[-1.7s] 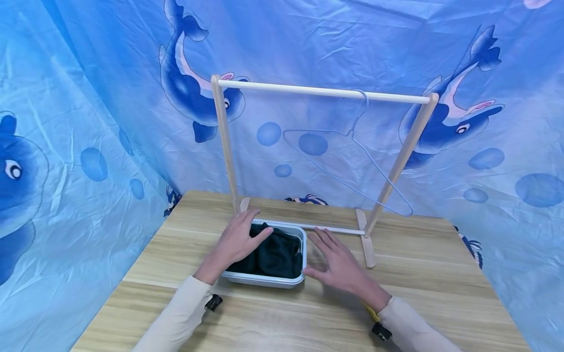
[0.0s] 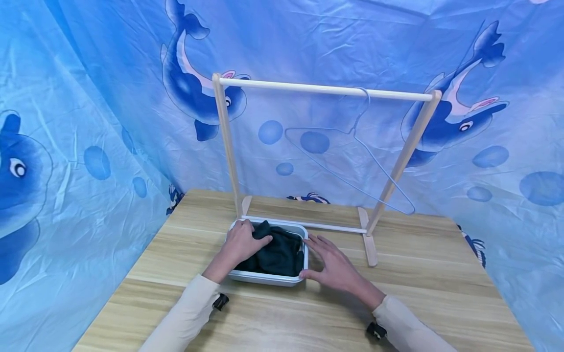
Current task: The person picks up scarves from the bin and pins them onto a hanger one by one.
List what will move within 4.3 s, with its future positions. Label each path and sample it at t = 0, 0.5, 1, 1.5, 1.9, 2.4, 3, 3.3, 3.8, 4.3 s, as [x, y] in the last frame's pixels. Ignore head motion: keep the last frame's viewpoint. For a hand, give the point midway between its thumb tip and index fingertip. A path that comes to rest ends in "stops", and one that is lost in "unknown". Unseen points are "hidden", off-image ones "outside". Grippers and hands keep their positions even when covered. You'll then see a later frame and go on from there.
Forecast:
dark green scarf: [273, 252] [272, 251] [272, 250] [273, 252] [274, 251] [270, 246] [266, 238] [265, 234] [264, 228] [263, 217]
left hand: [257, 238] [255, 241] [254, 236] [258, 241] [256, 239] [255, 232] [252, 218] [250, 211] [248, 196] [245, 180]

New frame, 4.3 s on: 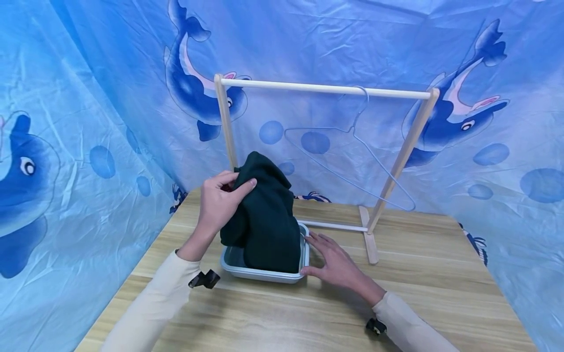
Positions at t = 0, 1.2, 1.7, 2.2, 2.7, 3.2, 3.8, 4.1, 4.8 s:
dark green scarf: [263, 214] [258, 203] [262, 205] [268, 201] [269, 200] [270, 205] [270, 208] [271, 209] [290, 216]
light blue wire hanger: [351, 148] [351, 148] [351, 148] [351, 148] [351, 144] [357, 130] [344, 149] [338, 158] [321, 166]
left hand: [246, 179] [236, 163] [239, 166] [246, 165] [247, 165] [249, 171] [248, 175] [246, 177] [265, 158]
right hand: [299, 254] [355, 190] [378, 165] [376, 162] [382, 155] [392, 146] [383, 163] [376, 171] [353, 187]

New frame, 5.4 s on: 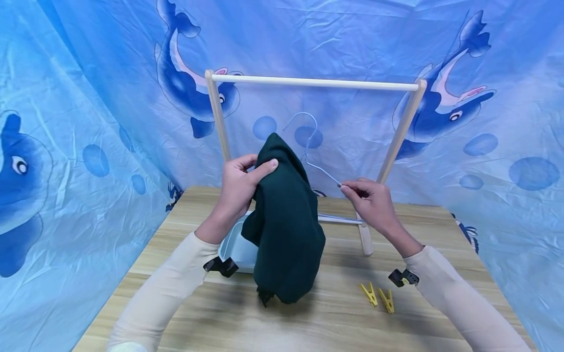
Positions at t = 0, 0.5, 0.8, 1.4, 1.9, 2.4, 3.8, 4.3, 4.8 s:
dark green scarf: [285, 221] [291, 234] [291, 238] [294, 235] [290, 223] [290, 230] [299, 242] [292, 236] [276, 241]
light blue wire hanger: [308, 169] [301, 169] [300, 171] [288, 179] [282, 186] [281, 185] [287, 181] [288, 177] [292, 179]
left hand: [269, 161] [277, 176] [279, 183] [274, 172] [277, 165] [282, 174] [275, 205] [270, 200] [253, 194]
right hand: [338, 188] [335, 189] [334, 191] [326, 199] [323, 205] [322, 200] [330, 193] [329, 196] [333, 196]

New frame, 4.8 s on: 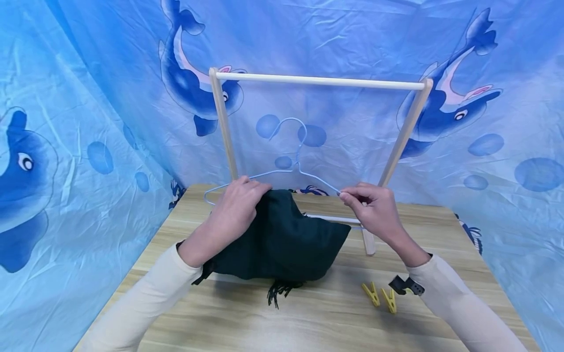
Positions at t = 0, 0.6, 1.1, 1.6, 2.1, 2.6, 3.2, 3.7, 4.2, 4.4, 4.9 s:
dark green scarf: [280, 240] [285, 242] [284, 245] [286, 240] [291, 239] [291, 239] [291, 242] [288, 241] [298, 238] stops
light blue wire hanger: [296, 178] [298, 176] [296, 173] [293, 173] [288, 168] [286, 168] [280, 168] [278, 170] [287, 166] [290, 165] [292, 165]
left hand: [257, 192] [265, 199] [305, 221] [308, 211] [322, 209] [327, 214] [337, 224] [338, 217] [288, 209] [264, 206] [241, 203]
right hand: [337, 195] [343, 191] [341, 188] [335, 191] [333, 183] [332, 181] [326, 181] [324, 184] [333, 180] [335, 179] [338, 180]

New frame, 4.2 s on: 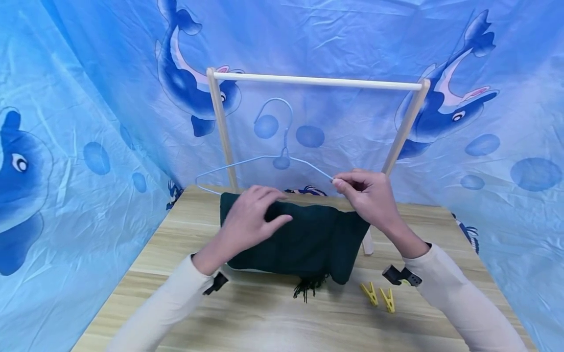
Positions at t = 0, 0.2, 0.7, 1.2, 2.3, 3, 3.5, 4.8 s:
left hand: [285, 210] [261, 207] [238, 204] [234, 200] [249, 200] [249, 207] [228, 178] [223, 181]

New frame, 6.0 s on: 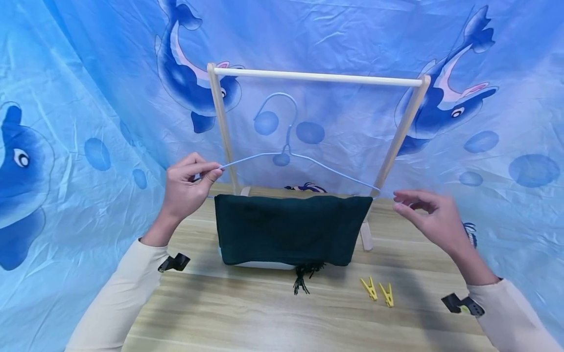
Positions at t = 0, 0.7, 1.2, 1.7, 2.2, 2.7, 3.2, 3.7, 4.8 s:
yellow clothespin: [387, 294] [387, 294] [387, 294] [387, 294] [386, 297] [393, 294] [390, 273] [386, 249] [355, 198]
right hand: [393, 202] [390, 252] [383, 275] [379, 287] [376, 288] [381, 286] [386, 264] [382, 248] [349, 208]

